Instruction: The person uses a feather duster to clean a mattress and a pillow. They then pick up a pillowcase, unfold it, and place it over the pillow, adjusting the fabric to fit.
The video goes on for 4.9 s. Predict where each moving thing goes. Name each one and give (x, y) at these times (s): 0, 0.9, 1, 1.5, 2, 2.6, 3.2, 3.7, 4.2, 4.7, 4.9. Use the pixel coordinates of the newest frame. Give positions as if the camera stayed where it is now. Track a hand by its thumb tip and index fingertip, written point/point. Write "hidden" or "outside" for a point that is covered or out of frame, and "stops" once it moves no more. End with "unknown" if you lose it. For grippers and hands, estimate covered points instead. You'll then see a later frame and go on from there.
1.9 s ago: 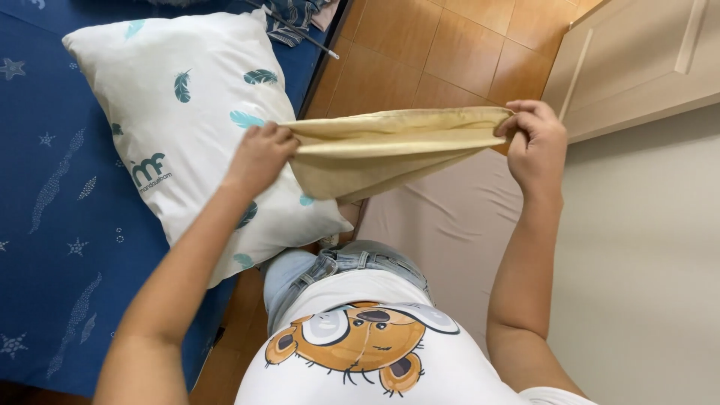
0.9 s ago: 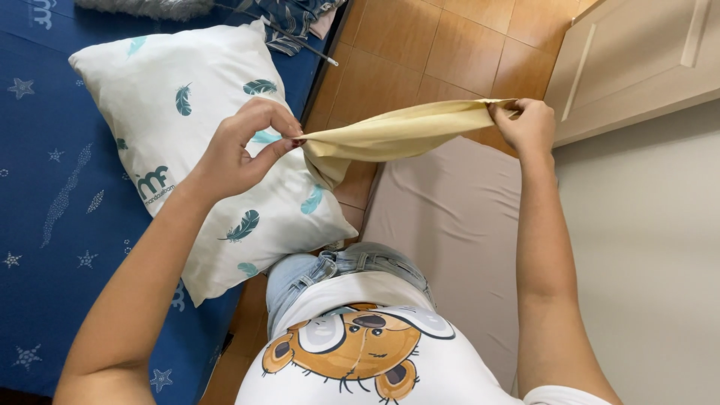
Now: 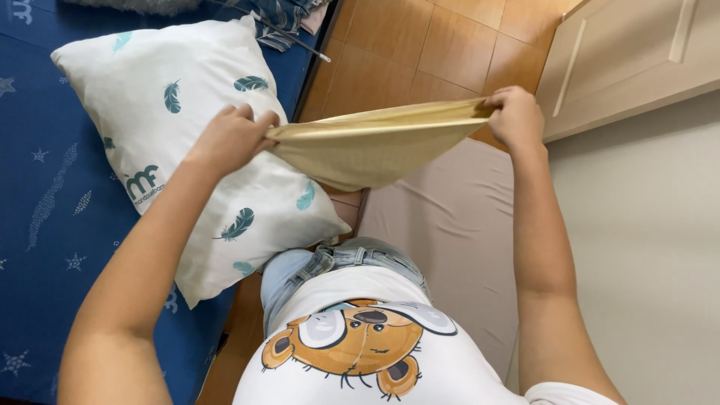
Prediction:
pale yellow pillowcase: (377, 144) (401, 80) (401, 77) (383, 101) (351, 128) (348, 118) (373, 135) (411, 141) (437, 152) (376, 160) (380, 117)
left hand: (278, 149)/(274, 128) (268, 61)/(258, 36) (272, 76)/(264, 45) (261, 76)/(257, 70) (228, 46)/(228, 56) (205, 55)/(209, 58) (258, 115)/(265, 109) (312, 151)/(309, 138) (336, 212)/(333, 200) (285, 135)/(290, 129) (261, 78)/(266, 72)
right hand: (503, 112)/(485, 103) (553, 70)/(545, 51) (548, 76)/(543, 63) (511, 95)/(520, 90) (478, 127)/(485, 128) (489, 123)/(489, 119) (507, 126)/(508, 108) (555, 121)/(557, 97) (555, 110)/(543, 94) (498, 139)/(488, 130) (525, 88)/(520, 81)

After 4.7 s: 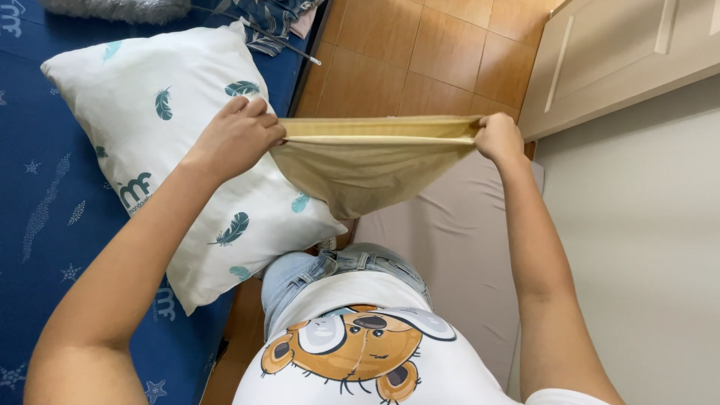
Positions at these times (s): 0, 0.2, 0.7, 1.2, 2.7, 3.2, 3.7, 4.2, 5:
pale yellow pillowcase: (366, 161) (367, 117) (356, 119) (417, 43) (420, 72) (355, 189) (317, 117) (264, 165) (263, 165)
left hand: (273, 138)/(278, 133) (247, 83)/(252, 77) (269, 216)/(265, 198) (274, 94)/(245, 70) (229, 97)/(200, 67) (292, 233)/(274, 220) (334, 216)/(317, 199) (261, 242)/(230, 184) (232, 213)/(242, 214)
right hand: (486, 135)/(475, 127) (509, 84)/(504, 77) (434, 224)/(429, 226) (530, 132)/(556, 124) (522, 155)/(513, 155) (440, 169)/(436, 164) (333, 132)/(320, 122) (272, 235)/(261, 232) (271, 229)/(263, 199)

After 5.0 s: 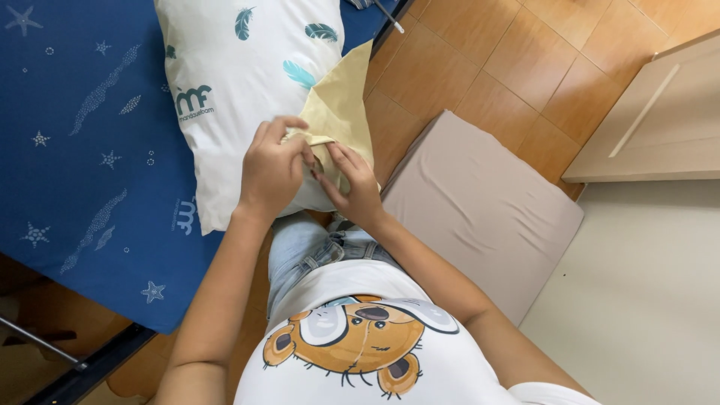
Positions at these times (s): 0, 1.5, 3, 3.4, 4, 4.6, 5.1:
pale yellow pillowcase: (338, 113) (359, 132) hidden outside (264, 85) (253, 39) outside
left hand: (294, 149)/(303, 154) (288, 136)/(294, 138) unknown
right hand: (321, 179)/(325, 147) (467, 151)/(480, 149) unknown

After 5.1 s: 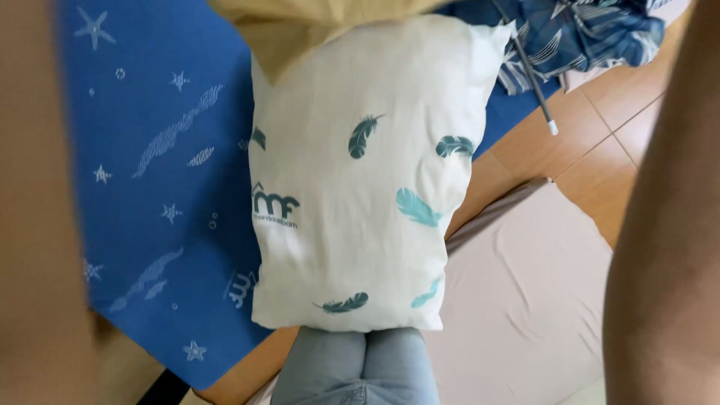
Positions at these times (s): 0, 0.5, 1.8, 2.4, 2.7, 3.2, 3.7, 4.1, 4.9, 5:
pale yellow pillowcase: (309, 23) outside outside outside outside outside (422, 3) (415, 21) (412, 13) (411, 16)
white feather-print pillow: (358, 180) (358, 180) (343, 159) (345, 164) (343, 159) (337, 165) (336, 172) (343, 176) (359, 173) (357, 167)
left hand: outside outside outside (424, 26)/outside (449, 78)/(466, 38) (436, 49)/(439, 46) (386, 157)/(406, 130) (344, 33)/outside (289, 34)/(293, 11) (287, 29)/(290, 13)

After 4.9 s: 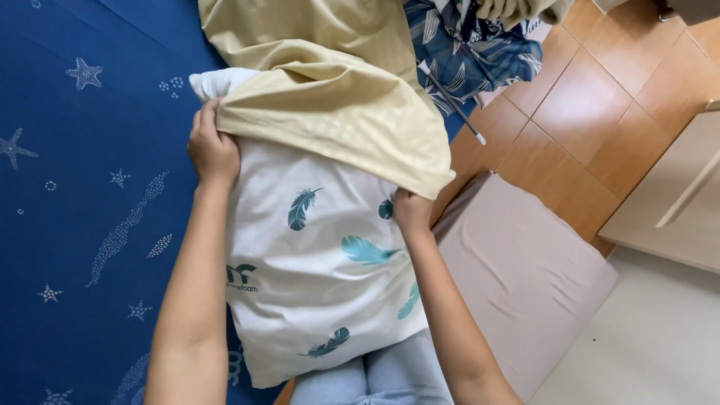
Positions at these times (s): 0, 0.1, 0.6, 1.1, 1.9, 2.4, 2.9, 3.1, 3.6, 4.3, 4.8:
pale yellow pillowcase: (332, 81) (331, 83) (316, 77) (308, 80) (314, 80) (328, 95) (321, 92) (314, 89) (286, 84) (302, 95) (290, 110)
white feather-print pillow: (321, 231) (318, 232) (318, 231) (320, 234) (323, 250) (323, 259) (324, 257) (321, 253) (321, 235) (322, 228) (313, 239)
left hand: (220, 122)/(219, 100) (218, 118)/(217, 104) (233, 142)/(231, 114) (225, 136)/(225, 102) (217, 93)/(229, 90) (242, 155)/(238, 152) (224, 194)/(226, 185) (225, 197)/(221, 176) (253, 212)/(240, 172) (217, 207)/(174, 167) (354, 203)/(355, 151)
right hand: (405, 174)/(409, 161) (379, 184)/(393, 164) (277, 144)/(279, 118) (294, 149)/(298, 129) (287, 204)/(292, 175) (319, 222)/(321, 201) (317, 228)/(302, 200) (301, 224)/(278, 196) (264, 145)/(265, 110) (290, 175)/(294, 158) (292, 201)/(295, 167)

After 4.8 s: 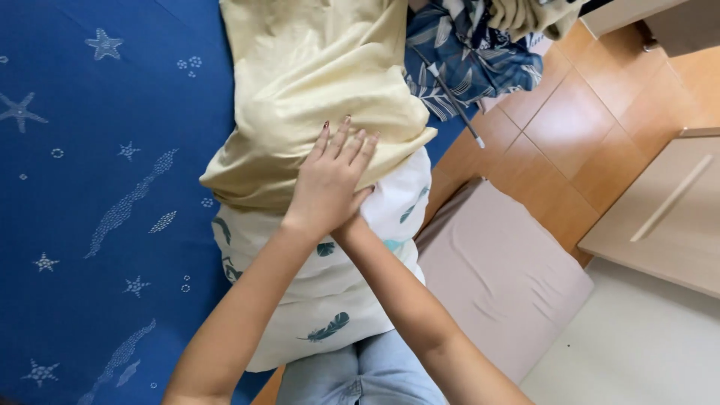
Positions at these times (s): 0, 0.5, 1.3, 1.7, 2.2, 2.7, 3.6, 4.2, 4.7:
pale yellow pillowcase: (315, 96) (332, 112) (298, 71) (304, 62) (273, 66) (266, 78) (288, 96) (255, 100) (260, 113)
white feather-print pillow: (321, 225) (308, 240) (323, 212) (314, 220) (298, 235) (297, 252) (299, 249) (288, 253) (298, 277)
left hand: (372, 187)/(379, 137) (397, 256)/(405, 234) (286, 181)/(271, 139) (298, 127)/(278, 83) (245, 149)/(220, 124) (242, 169)/(242, 156) (282, 220)/(277, 181) (234, 204)/(235, 196) (287, 278)/(286, 265)
right hand: (304, 186)/(310, 153) (310, 183)/(311, 164) (395, 155)/(420, 134) (344, 215)/(350, 190) (302, 257)/(306, 224) (261, 246)/(267, 185) (302, 195)/(302, 178) (255, 229)/(247, 179) (250, 212)/(249, 186)

